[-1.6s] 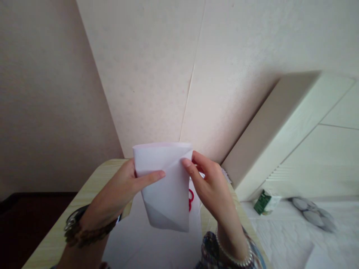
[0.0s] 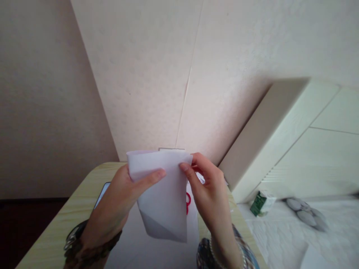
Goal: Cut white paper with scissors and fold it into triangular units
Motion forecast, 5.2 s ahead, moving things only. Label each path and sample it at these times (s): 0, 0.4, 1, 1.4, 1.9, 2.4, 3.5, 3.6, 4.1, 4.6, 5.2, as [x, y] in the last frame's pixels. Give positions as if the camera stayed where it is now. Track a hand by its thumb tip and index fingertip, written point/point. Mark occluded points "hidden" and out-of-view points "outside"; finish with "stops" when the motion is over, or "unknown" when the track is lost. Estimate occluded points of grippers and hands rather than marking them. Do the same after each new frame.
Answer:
creased white paper square: [163, 194] [161, 192] [164, 193] [164, 194] [164, 191] [164, 193] [164, 213] [163, 215] stops
left hand: [171, 173]/[164, 162] [169, 170]/[163, 161] [172, 172]/[163, 163] [171, 173]/[162, 165] [170, 172]/[162, 164] [172, 173]/[162, 164] [151, 162]/[151, 172] [150, 160]/[151, 169] [147, 163]/[147, 162] [143, 159]/[146, 165] [143, 160]/[148, 162]
right hand: [182, 163]/[181, 176] [180, 161]/[177, 168] [188, 158]/[186, 166] [189, 159]/[186, 165] [187, 160]/[185, 166] [187, 159]/[187, 168] [191, 162]/[193, 174] [190, 162]/[192, 174] [190, 163]/[192, 176] stops

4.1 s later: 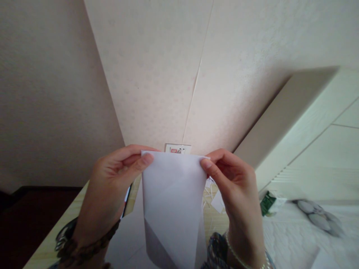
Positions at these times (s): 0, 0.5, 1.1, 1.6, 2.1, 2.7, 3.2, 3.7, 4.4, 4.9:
creased white paper square: [173, 209] [173, 210] [173, 210] [169, 210] [166, 210] [160, 209] [157, 198] [158, 204] [163, 211] [166, 209]
left hand: [156, 156]/[156, 155] [153, 152]/[156, 159] [152, 153]/[157, 155] [148, 154]/[149, 163] [149, 152]/[152, 159] [152, 152]/[158, 162] [164, 161]/[162, 173] [168, 163]/[166, 172] [182, 180]/[177, 195] [183, 182]/[180, 193]
right hand: [200, 158]/[202, 171] [201, 158]/[203, 171] [201, 158]/[203, 172] [198, 160]/[200, 173] [197, 161]/[201, 177] [189, 168]/[191, 179] [188, 168]/[192, 181] [187, 169]/[192, 184] [180, 172]/[183, 181] [182, 171]/[180, 182]

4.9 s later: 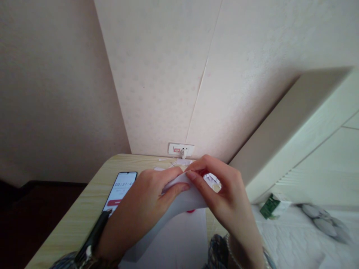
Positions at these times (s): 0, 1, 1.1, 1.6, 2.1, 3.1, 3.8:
creased white paper square: [171, 208] [171, 216] [171, 216] [173, 211] [185, 190] [186, 179] [176, 182]
left hand: [188, 182]/[185, 192] [180, 177]/[175, 193] [178, 176]/[174, 192] [178, 177]/[173, 193] [164, 172]/[161, 185] [133, 146]/[135, 143] [162, 169]/[161, 177]
right hand: [187, 170]/[186, 182] [206, 160]/[205, 170] [206, 160]/[206, 170] [206, 162]/[206, 173] [230, 155]/[231, 164] [228, 153]/[228, 163] [202, 160]/[205, 147]

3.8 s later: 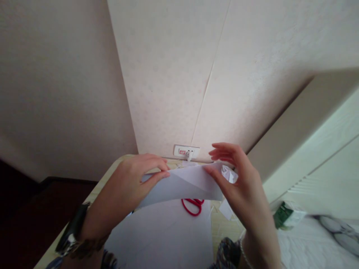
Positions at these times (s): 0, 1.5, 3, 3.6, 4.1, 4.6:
creased white paper square: [181, 184] [172, 184] [191, 181] [199, 169] [182, 181] [174, 157]
left hand: [167, 170]/[167, 178] [165, 170]/[168, 178] [161, 171]/[159, 181] [137, 157]/[138, 162] [166, 169]/[166, 177] [149, 156]/[151, 162]
right hand: [207, 163]/[210, 150] [182, 173]/[178, 177] [235, 161]/[234, 164] [245, 156]/[246, 161] [218, 162]/[216, 168] [218, 157]/[229, 142]

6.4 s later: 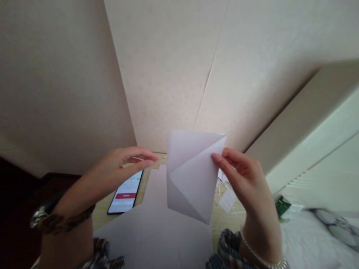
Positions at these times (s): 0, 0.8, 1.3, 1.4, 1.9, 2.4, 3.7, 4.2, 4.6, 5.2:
creased white paper square: [194, 173] [187, 153] [173, 160] [171, 162] [159, 175] [179, 196] [175, 190] [181, 190] [178, 183] [177, 188]
left hand: [158, 161]/[159, 165] [125, 142]/[126, 146] [129, 143]/[131, 147] [132, 143]/[134, 145] [153, 149]/[150, 136] [172, 161]/[164, 150] [179, 160]/[167, 158] [167, 154]/[165, 165] [165, 155]/[159, 153] [161, 145]/[163, 143]
right hand: [213, 155]/[214, 171] [198, 149]/[199, 146] [183, 152]/[184, 159] [181, 151]/[182, 160] [176, 158]/[172, 172] [200, 162]/[200, 168] [204, 159]/[210, 176] stops

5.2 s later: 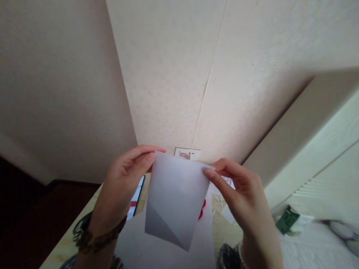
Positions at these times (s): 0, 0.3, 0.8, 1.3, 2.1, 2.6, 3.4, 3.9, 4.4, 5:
creased white paper square: [175, 197] [179, 197] [173, 205] [182, 192] [179, 186] [186, 182] [181, 183] [179, 180] [180, 184] [176, 181]
left hand: [161, 154]/[162, 152] [171, 166]/[164, 168] [161, 156]/[162, 157] [170, 162]/[169, 164] [173, 169]/[177, 174] [171, 169]/[172, 176] [174, 173]/[178, 176] [171, 171]/[172, 175] [176, 174]/[179, 178] [168, 168]/[170, 174]
right hand: [204, 168]/[208, 184] [205, 169]/[209, 182] [206, 171]/[210, 186] [212, 165]/[215, 179] [210, 166]/[213, 152] [217, 163]/[215, 169] [192, 172]/[187, 175] [215, 167]/[211, 166] [188, 173]/[184, 178] [222, 168]/[219, 172]

